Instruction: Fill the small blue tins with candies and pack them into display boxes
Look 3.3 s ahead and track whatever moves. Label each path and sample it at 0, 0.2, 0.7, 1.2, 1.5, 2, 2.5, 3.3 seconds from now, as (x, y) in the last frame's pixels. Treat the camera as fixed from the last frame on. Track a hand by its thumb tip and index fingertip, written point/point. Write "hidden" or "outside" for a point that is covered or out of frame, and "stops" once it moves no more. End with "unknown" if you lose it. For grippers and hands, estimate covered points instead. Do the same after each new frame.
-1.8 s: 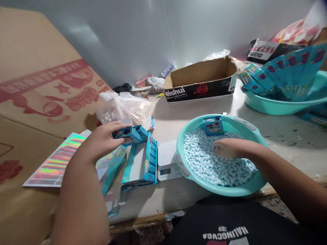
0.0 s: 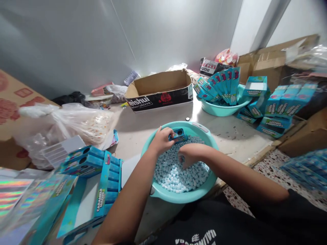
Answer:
small blue candy tin: (178, 136) (177, 136) (116, 151) (129, 165) stops
left hand: (176, 140)/(172, 138) (176, 140)/(173, 135) (120, 152)/(101, 142) (127, 167)/(121, 158) (107, 179)/(114, 158) (91, 188)/(112, 158) (91, 187)/(112, 161) (104, 175)/(119, 160)
right hand: (184, 174)/(182, 165) (184, 174)/(182, 165) (182, 168)/(180, 162) (182, 174)/(175, 158) (186, 176)/(181, 162) (183, 162)/(185, 160) (179, 156)/(179, 155) (180, 156)/(179, 154)

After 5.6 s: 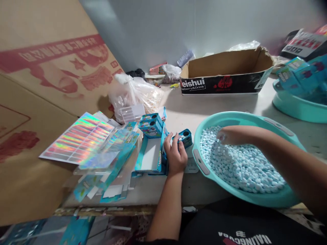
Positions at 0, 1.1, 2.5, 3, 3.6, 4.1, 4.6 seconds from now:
left hand: (181, 143)/(179, 134) (187, 141)/(184, 132) (168, 136)/(174, 132) (168, 136)/(174, 132) (166, 133)/(174, 132) (168, 134)/(177, 132) (171, 133)/(179, 132)
right hand: (222, 140)/(220, 141) (218, 154)/(216, 151) (192, 128)/(186, 130) (211, 151)/(206, 141) (212, 147)/(208, 145) (196, 129)/(194, 127) (188, 133)/(184, 133)

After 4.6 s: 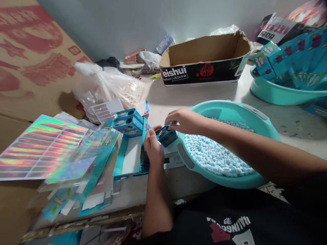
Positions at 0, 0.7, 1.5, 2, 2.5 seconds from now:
left hand: (150, 130)/(161, 127) (147, 129)/(160, 127) (146, 129)/(160, 127) (157, 137)/(160, 128) (147, 136)/(153, 128)
right hand: (170, 127)/(166, 128) (171, 127)/(168, 130) (176, 119)/(172, 120) (189, 109)/(186, 112) (173, 121)/(168, 125)

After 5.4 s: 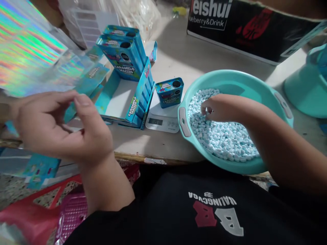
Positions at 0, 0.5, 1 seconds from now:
small blue candy tin: (170, 93) (177, 88) (75, 34)

